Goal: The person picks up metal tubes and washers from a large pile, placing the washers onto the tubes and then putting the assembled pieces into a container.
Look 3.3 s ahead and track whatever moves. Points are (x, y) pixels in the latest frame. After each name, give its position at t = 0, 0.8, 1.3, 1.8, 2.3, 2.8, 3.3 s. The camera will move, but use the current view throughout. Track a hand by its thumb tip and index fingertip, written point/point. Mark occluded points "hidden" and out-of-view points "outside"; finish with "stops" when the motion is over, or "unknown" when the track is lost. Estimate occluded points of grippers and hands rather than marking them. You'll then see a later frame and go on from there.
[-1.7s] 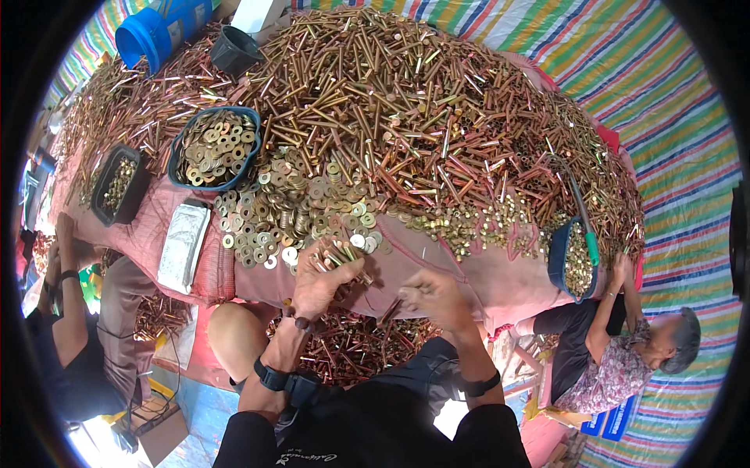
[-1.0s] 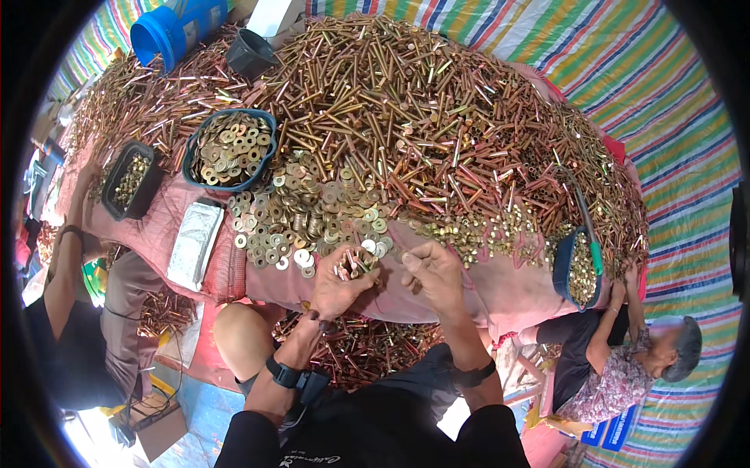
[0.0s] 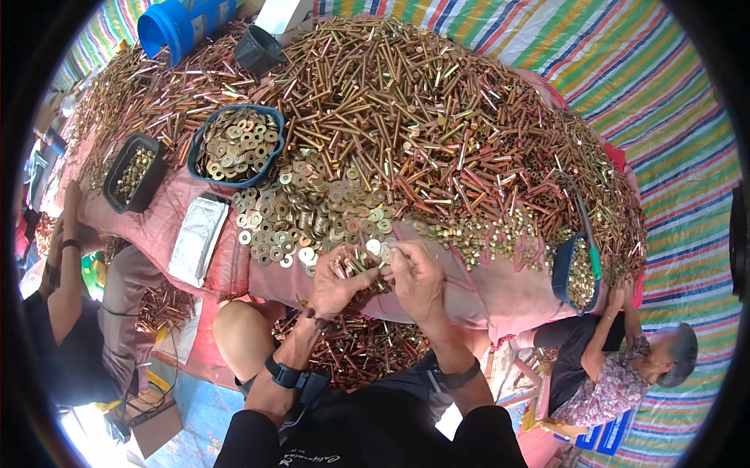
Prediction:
right hand: (392, 253)/(392, 251) (405, 217)/(405, 203) (413, 248)/(419, 235) (398, 261)/(409, 251) (413, 251)/(417, 241) (415, 243)/(418, 239) (391, 269)/(390, 253)

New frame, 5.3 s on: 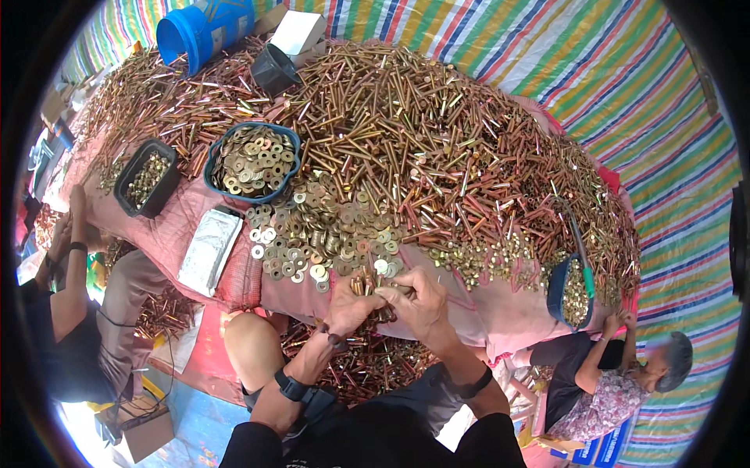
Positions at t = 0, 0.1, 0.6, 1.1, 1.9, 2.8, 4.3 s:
right hand: (382, 292)/(400, 283) (382, 294)/(399, 283) (384, 295)/(400, 285) (384, 296)/(402, 283) (392, 274)/(398, 268) (402, 278)/(402, 277) (413, 275)/(445, 240)

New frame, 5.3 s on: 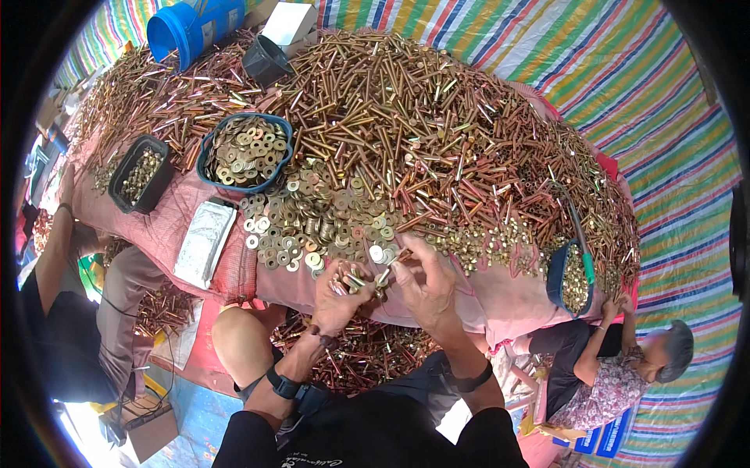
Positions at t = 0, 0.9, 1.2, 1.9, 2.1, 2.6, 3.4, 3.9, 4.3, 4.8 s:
bunch of metal bolts: (352, 281) (365, 280) (363, 280) (365, 278) (364, 278) (367, 275) (371, 273) stops
left hand: (373, 287)/(364, 271) (381, 289)/(374, 273) (380, 292)/(374, 275) (383, 290)/(376, 268) (383, 290)/(376, 269) (384, 289)/(379, 269) (389, 290)/(382, 272) stops
right hand: (397, 266)/(406, 239) (427, 241)/(433, 235) (414, 257)/(412, 250) (393, 278)/(390, 264) (391, 281)/(388, 268) (391, 284)/(386, 272) (390, 285)/(393, 274) (394, 290)/(394, 275) stops

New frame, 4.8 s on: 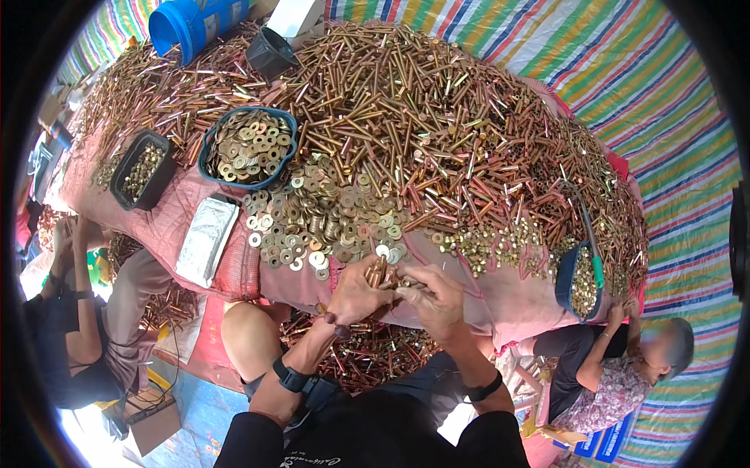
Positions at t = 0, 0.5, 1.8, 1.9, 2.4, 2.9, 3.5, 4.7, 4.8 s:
right hand: (401, 290)/(406, 276) (403, 289)/(404, 277) (395, 295)/(409, 281) (396, 295)/(410, 281) (391, 294)/(410, 284) (394, 296)/(408, 284) (447, 283)/(445, 282) (422, 267)/(422, 265) (411, 267)/(411, 265)

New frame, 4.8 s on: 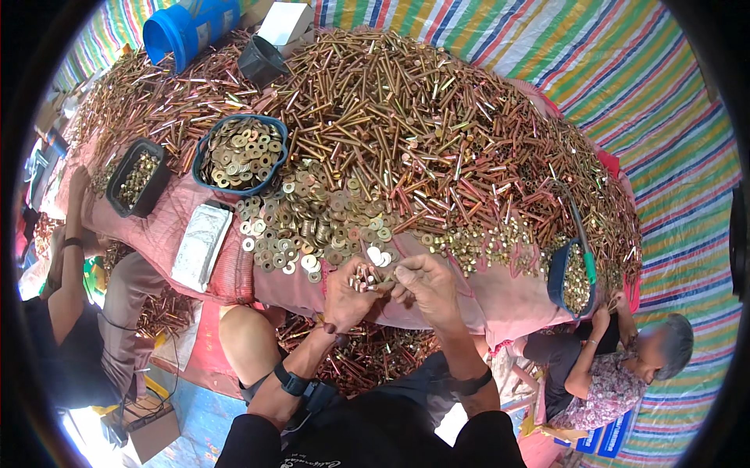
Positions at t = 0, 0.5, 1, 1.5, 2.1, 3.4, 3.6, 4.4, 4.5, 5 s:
copper-coloured metal tube: hidden hidden hidden (426, 238) (404, 268) hidden hidden hidden hidden hidden
right hand: (400, 268)/(400, 267) (400, 272)/(400, 270) (397, 234)/(400, 225) (417, 253)/(442, 222) (397, 276)/(415, 252) (411, 269)/(408, 264) (402, 278)/(401, 265) stops

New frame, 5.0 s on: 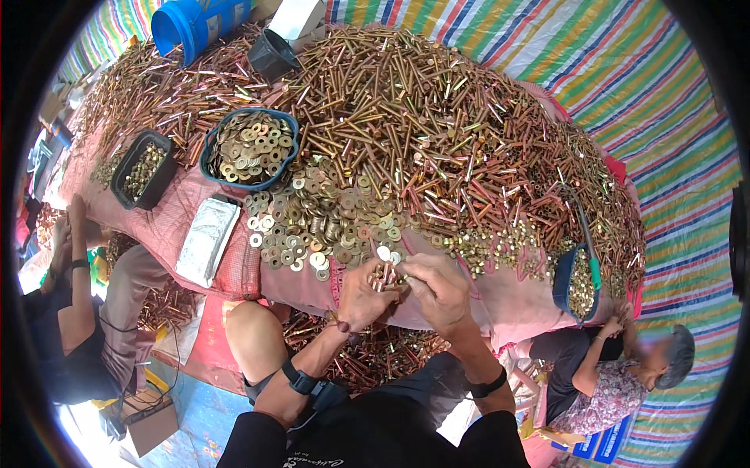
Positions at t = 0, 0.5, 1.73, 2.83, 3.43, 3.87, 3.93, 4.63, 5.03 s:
bunch of metal bolts: (384, 277) (383, 278) (383, 282) (364, 262) (360, 267) (362, 274) stops
left hand: (401, 291)/(395, 275) (397, 293)/(393, 277) (398, 294)/(394, 282) (390, 267)/(380, 261) (383, 273)/(378, 269) stops
right hand: (414, 279)/(410, 265) (407, 283)/(410, 269) (403, 289)/(416, 279) (376, 373)/(378, 362) (385, 389)/(385, 371) outside outside outside outside

